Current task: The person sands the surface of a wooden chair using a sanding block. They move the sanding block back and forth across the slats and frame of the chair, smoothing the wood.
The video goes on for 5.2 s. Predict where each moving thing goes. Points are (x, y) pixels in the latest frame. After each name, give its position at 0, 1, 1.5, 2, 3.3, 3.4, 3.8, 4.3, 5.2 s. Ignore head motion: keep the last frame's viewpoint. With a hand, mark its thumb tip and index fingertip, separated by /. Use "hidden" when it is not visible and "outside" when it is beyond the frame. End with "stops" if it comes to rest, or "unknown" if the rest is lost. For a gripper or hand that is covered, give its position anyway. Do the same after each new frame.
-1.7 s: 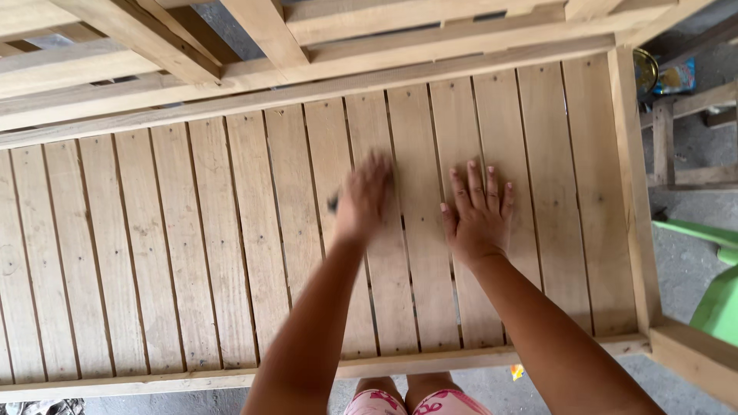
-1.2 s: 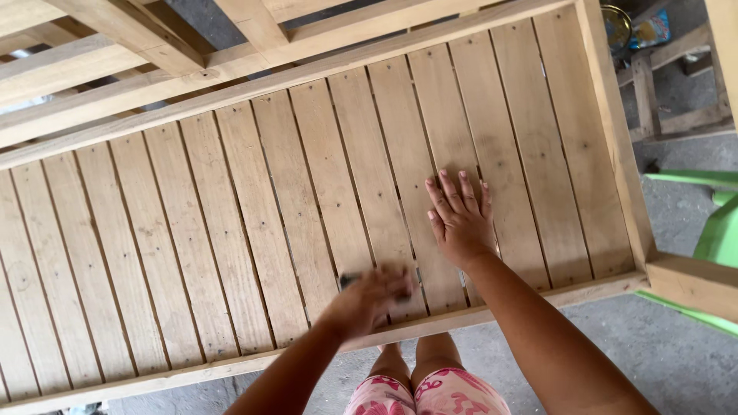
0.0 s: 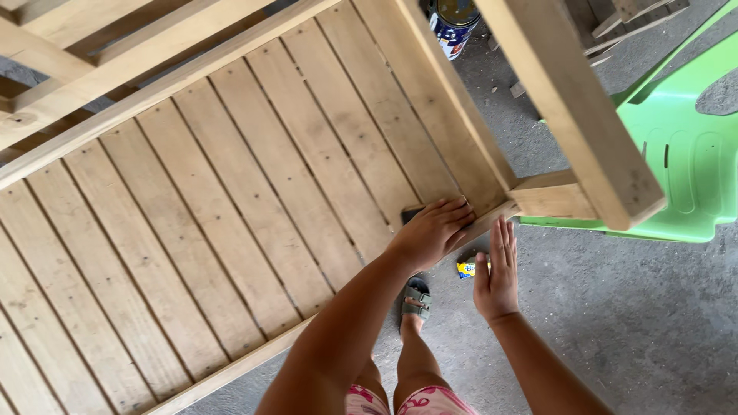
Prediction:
black sanding block: (424, 219) (331, 280) (418, 227) (399, 233) (385, 244) (352, 262) (296, 287) (250, 194) (294, 279)
left hand: (466, 232)/(475, 211) (368, 290)/(380, 267) (458, 243)/(463, 228) (447, 240)/(451, 222) (420, 261)/(429, 239) (392, 278)/(399, 256) (329, 297)/(336, 273) (274, 197)/(274, 169) (318, 273)/(323, 238)
right hand: (478, 252)/(495, 220) (478, 222)/(456, 216) (498, 227)/(450, 221) (485, 228)/(449, 221) (438, 204)/(486, 177) (401, 203)/(438, 165) (353, 195)/(358, 159) (356, 201)/(360, 166) (349, 205)/(356, 169)

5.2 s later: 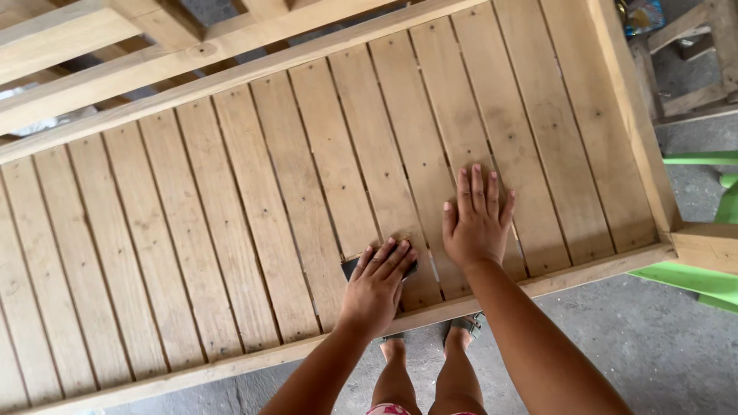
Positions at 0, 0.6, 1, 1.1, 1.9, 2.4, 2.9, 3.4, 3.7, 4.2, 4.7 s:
black sanding block: (378, 265) (383, 217) (391, 220) (391, 225) (373, 277) (373, 252) (390, 183) (378, 197) (375, 272) (385, 266) (393, 214)
left hand: (402, 265)/(417, 232) (406, 241)/(418, 214) (416, 249)/(427, 222) (416, 249)/(427, 222) (379, 282)/(392, 263) (407, 267)/(409, 229) (427, 200)/(415, 160) (416, 215)/(407, 178) (411, 287)/(414, 244) (419, 284)/(423, 241) (425, 239)/(427, 199)
right hand: (450, 204)/(466, 169) (449, 203)/(466, 168) (450, 202)/(466, 167) (450, 202)/(467, 168) (452, 203)/(469, 168) (457, 205)/(473, 170) (455, 211)/(469, 176) (450, 197)/(463, 162) (449, 196)/(462, 161) (454, 194)/(467, 160) (458, 192)/(467, 159)

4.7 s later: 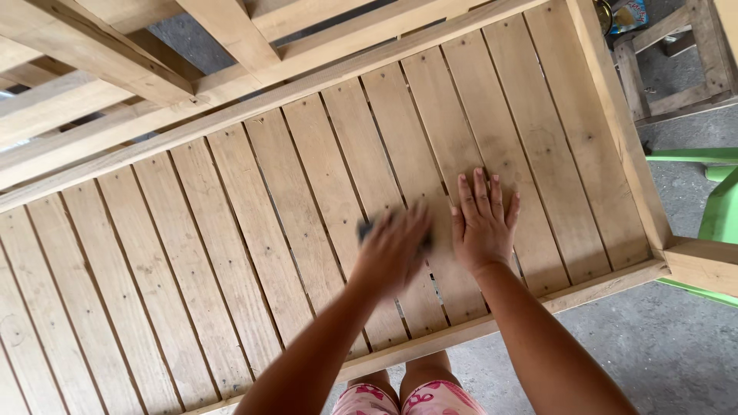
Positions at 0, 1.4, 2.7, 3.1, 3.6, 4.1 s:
black sanding block: (393, 234) (385, 258) (314, 228) (347, 252) (330, 255) (320, 228)
left hand: (426, 258)/(426, 218) (419, 274)/(419, 234) (323, 239)/(330, 214) (369, 255)/(369, 224) (358, 253)/(359, 221) (348, 231)/(347, 202)
right hand: (455, 208)/(463, 175) (459, 209)/(474, 175) (384, 212)/(386, 194) (398, 179)/(411, 143) stops

